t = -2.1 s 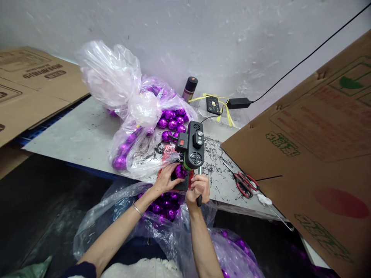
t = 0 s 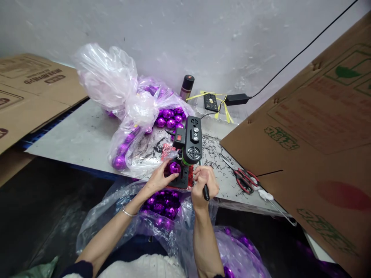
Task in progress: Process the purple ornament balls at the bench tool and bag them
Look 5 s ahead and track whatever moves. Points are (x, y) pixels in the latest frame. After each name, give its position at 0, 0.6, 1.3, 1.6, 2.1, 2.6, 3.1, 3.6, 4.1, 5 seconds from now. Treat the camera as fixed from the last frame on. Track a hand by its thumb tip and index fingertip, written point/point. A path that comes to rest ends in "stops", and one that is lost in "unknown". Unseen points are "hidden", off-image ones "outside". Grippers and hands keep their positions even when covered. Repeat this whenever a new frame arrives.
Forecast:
purple ornament ball: hidden hidden hidden hidden hidden hidden (174, 135) (169, 136) (164, 164) (181, 170)
drill press lever with black grip: (206, 192) (204, 193) (198, 196) (198, 195) (197, 195) (201, 194) (202, 194) (200, 194) (209, 188) (208, 192)
left hand: (177, 173)/(174, 160) (183, 175)/(180, 162) (183, 176)/(180, 163) (183, 175)/(180, 163) (183, 175)/(180, 162) (183, 175)/(181, 162) (169, 145)/(170, 140) (174, 135)/(172, 137) (167, 164)/(167, 156) (183, 175)/(181, 162)
right hand: (203, 171)/(192, 181) (201, 173)/(191, 180) (198, 181)/(188, 183) (198, 181)/(188, 184) (198, 182)/(188, 184) (202, 177)/(191, 183) (202, 175)/(191, 185) (200, 176)/(190, 184) (207, 167)/(196, 180) (205, 171)/(194, 180)

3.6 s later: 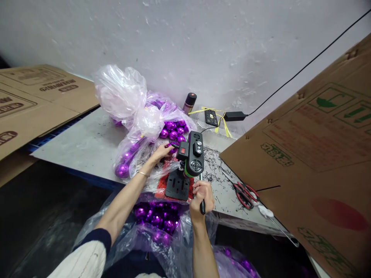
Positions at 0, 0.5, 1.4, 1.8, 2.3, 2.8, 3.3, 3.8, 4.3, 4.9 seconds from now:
purple ornament ball: (172, 147) (167, 174) (182, 181) (182, 179) (180, 180) (181, 180) (181, 179) (181, 179) (167, 209) hidden
purple ornament ball: hidden hidden hidden hidden (181, 140) (181, 140) (181, 140) (181, 140) (181, 140) (168, 148)
drill press lever with black grip: (202, 206) (212, 200) (210, 204) (209, 204) (200, 207) (199, 208) (198, 207) (198, 205) (204, 207) (202, 208)
left hand: (177, 146)/(174, 147) (169, 174)/(169, 166) (184, 187)/(182, 173) (182, 185)/(179, 172) (181, 186)/(179, 173) (182, 186)/(179, 173) (181, 185)/(179, 173) (182, 184)/(179, 172) (166, 177)/(171, 168) unknown
right hand: (202, 188)/(192, 195) (210, 179)/(198, 191) (207, 183)/(197, 192) (207, 183)/(196, 192) (200, 192)/(190, 195) (200, 193)/(190, 195) (200, 193)/(190, 196) (200, 193)/(190, 196) (204, 187)/(193, 195) (202, 189)/(192, 197)

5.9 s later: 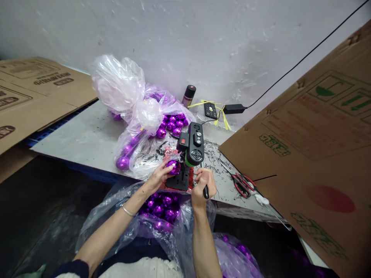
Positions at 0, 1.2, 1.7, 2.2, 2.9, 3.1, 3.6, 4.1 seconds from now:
purple ornament ball: (173, 168) (182, 171) (182, 171) (182, 172) (182, 171) (180, 178) hidden hidden
drill press lever with black grip: (206, 192) (200, 196) (200, 195) (200, 196) (213, 190) (207, 192) (203, 194) (202, 193)
left hand: (174, 166)/(174, 162) (184, 179)/(181, 165) (184, 180)/(181, 165) (184, 180)/(181, 165) (184, 180)/(181, 166) (180, 189)/(178, 171) (166, 136)/(165, 129) unknown
right hand: (206, 173)/(195, 181) (201, 180)/(191, 184) (201, 181)/(190, 185) (200, 181)/(190, 185) (207, 171)/(196, 179) (207, 173)/(196, 181) (204, 177)/(193, 185) (202, 176)/(192, 184)

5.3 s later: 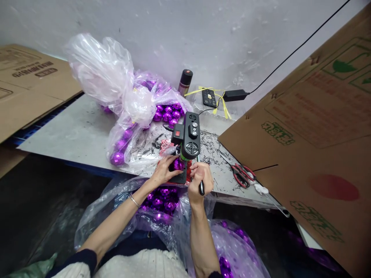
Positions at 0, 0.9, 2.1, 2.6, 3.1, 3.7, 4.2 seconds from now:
purple ornament ball: (179, 164) (176, 164) (171, 189) hidden hidden hidden hidden
purple ornament ball: hidden hidden hidden (151, 128) (163, 162) (174, 162) (177, 166)
drill press lever with black grip: (201, 188) (195, 190) (199, 188) (198, 188) (203, 185) (208, 181) (205, 184)
left hand: (180, 171)/(179, 157) (181, 172)/(178, 159) (159, 150)/(160, 142) (157, 130)/(153, 129) (164, 159)/(164, 157) (178, 167)/(172, 155) (180, 172)/(177, 159)
right hand: (200, 169)/(189, 176) (196, 176)/(186, 179) (199, 169)/(188, 178) (198, 171)/(188, 179) (203, 165)/(191, 176) (206, 160)/(194, 173) (203, 164)/(192, 174)

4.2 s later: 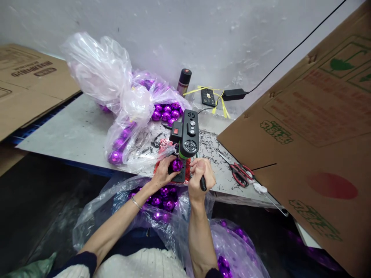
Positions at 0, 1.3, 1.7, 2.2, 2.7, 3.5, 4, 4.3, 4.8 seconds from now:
purple ornament ball: hidden hidden hidden hidden hidden (144, 138) (162, 162) (164, 163) (174, 162)
drill press lever with black grip: (203, 183) (194, 188) (193, 188) (205, 181) (198, 185) (198, 185) (203, 182) stops
left hand: (179, 171)/(177, 158) (181, 171)/(177, 159) (181, 171)/(178, 159) (175, 178)/(172, 165) (142, 145)/(142, 138) (146, 138)/(144, 129) (158, 158)/(163, 161) (166, 163)/(166, 158) (178, 168)/(173, 156)
right hand: (201, 163)/(190, 173) (194, 175)/(185, 178) (193, 175)/(185, 178) (203, 161)/(191, 172) (198, 167)/(187, 174) (197, 167)/(187, 175) (201, 161)/(191, 173) stops

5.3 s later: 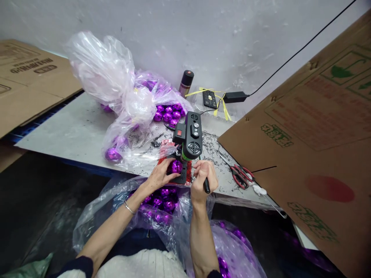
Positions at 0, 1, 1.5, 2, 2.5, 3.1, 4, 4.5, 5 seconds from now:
purple ornament ball: (113, 155) (113, 155) (113, 155) (113, 155) (113, 155) (113, 155) (117, 153) (156, 140) (161, 136)
drill press lever with black grip: (206, 185) (206, 186) (206, 186) (197, 190) (196, 190) (198, 188) stops
left hand: (179, 174)/(176, 160) (179, 169)/(175, 157) (181, 171)/(177, 158) (181, 172)/(177, 158) (180, 171)/(178, 158) (181, 171)/(177, 158) (120, 142)/(120, 147) (110, 149)/(102, 138) (165, 137)/(161, 132)
right hand: (205, 165)/(193, 175) (204, 166)/(193, 174) (203, 166)/(193, 175) (198, 176)/(187, 179) (197, 176)/(187, 179) (199, 173)/(189, 178) (202, 167)/(191, 176) stops

